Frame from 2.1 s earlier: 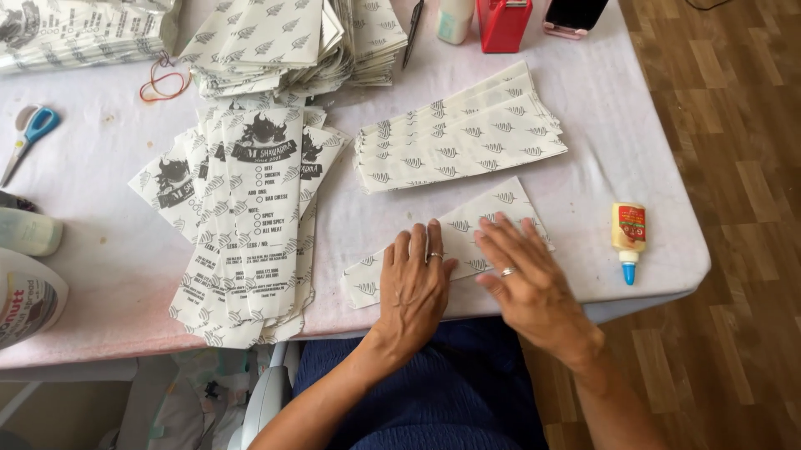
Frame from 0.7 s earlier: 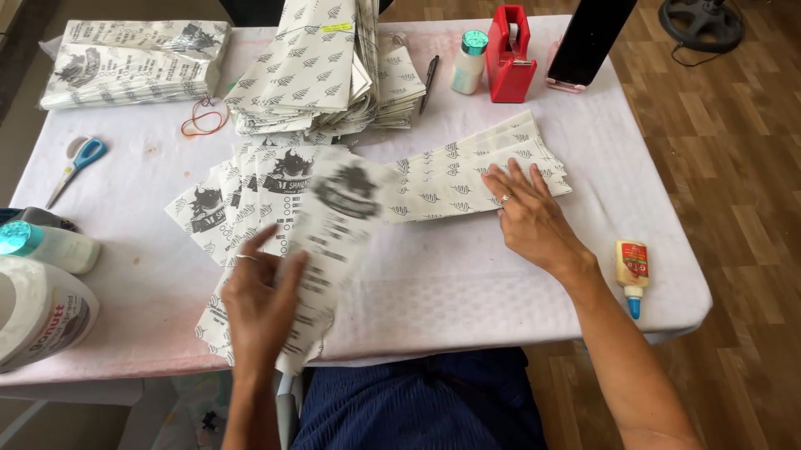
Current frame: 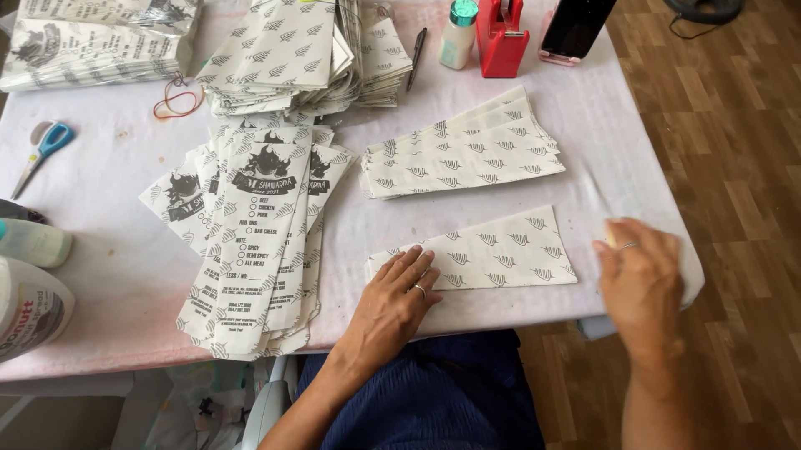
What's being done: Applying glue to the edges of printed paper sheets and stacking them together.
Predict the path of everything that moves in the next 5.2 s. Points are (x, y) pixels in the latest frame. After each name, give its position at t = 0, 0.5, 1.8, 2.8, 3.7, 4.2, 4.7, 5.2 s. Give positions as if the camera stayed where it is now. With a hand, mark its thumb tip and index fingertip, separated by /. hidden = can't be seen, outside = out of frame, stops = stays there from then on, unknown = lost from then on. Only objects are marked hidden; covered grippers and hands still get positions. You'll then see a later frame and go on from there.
glue bottle with blue nozzle: (616, 238) (653, 249) (615, 278) (608, 255) (625, 256) stops
printed paper wrapper sheet: (482, 255) (484, 255) (488, 250) (474, 258) (472, 256) (470, 256) (471, 256) (465, 257)
left hand: (438, 294)/(437, 271) (427, 288)/(433, 269) (416, 256)/(414, 258) (425, 285)/(423, 281) (418, 288)/(418, 290) (418, 303)/(428, 294) (466, 260)/(462, 241) (381, 286)/(367, 253)
right hand: (602, 242)/(611, 225) (657, 250)/(674, 241) (615, 279)/(638, 272) (614, 240)/(639, 229) (529, 280)/(525, 284) (508, 304)/(505, 284) (482, 282)/(483, 227) (509, 283)/(532, 207)

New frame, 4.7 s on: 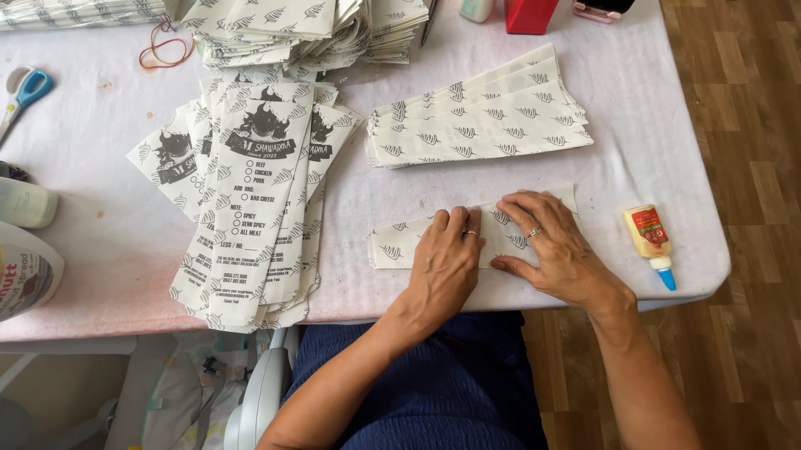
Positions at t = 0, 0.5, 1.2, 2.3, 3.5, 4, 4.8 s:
glue bottle with blue nozzle: (650, 240) (650, 240) (650, 240) (650, 240) (590, 250) (636, 245) (452, 250)
printed paper wrapper sheet: (484, 234) (478, 235) (485, 240) (475, 136) (482, 112) stops
printed paper wrapper sheet: (253, 202) (253, 202) (253, 202) (252, 190) (494, 218) (495, 217) (502, 203)
left hand: (478, 238)/(474, 217) (386, 261)/(372, 225) (479, 308)/(459, 230) (232, 227)/(212, 211) (433, 226)/(425, 225) (429, 222)/(420, 224) (422, 205)/(422, 210)
right hand: (494, 261)/(498, 203) (523, 264)/(554, 183) (500, 292)/(549, 206) (500, 175)/(502, 144) (587, 256)/(604, 237) (630, 239)/(649, 238) (440, 254)/(452, 243)

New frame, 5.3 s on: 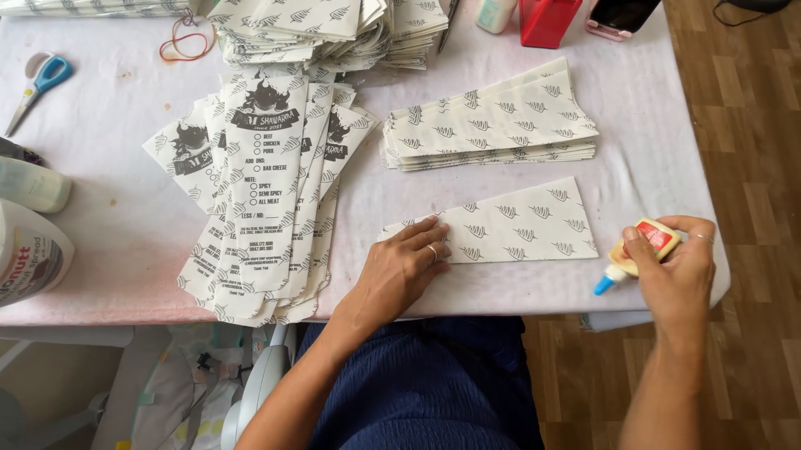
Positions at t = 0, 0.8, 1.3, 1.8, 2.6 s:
left hand: (447, 263)/(443, 258) (450, 258)/(451, 263) (454, 277)/(454, 260) (449, 252)/(448, 211) (396, 272)/(401, 216)
right hand: (634, 229)/(667, 222) (551, 253)/(547, 257) (517, 262)/(517, 254) (523, 252)/(549, 188) (563, 242)/(572, 196)

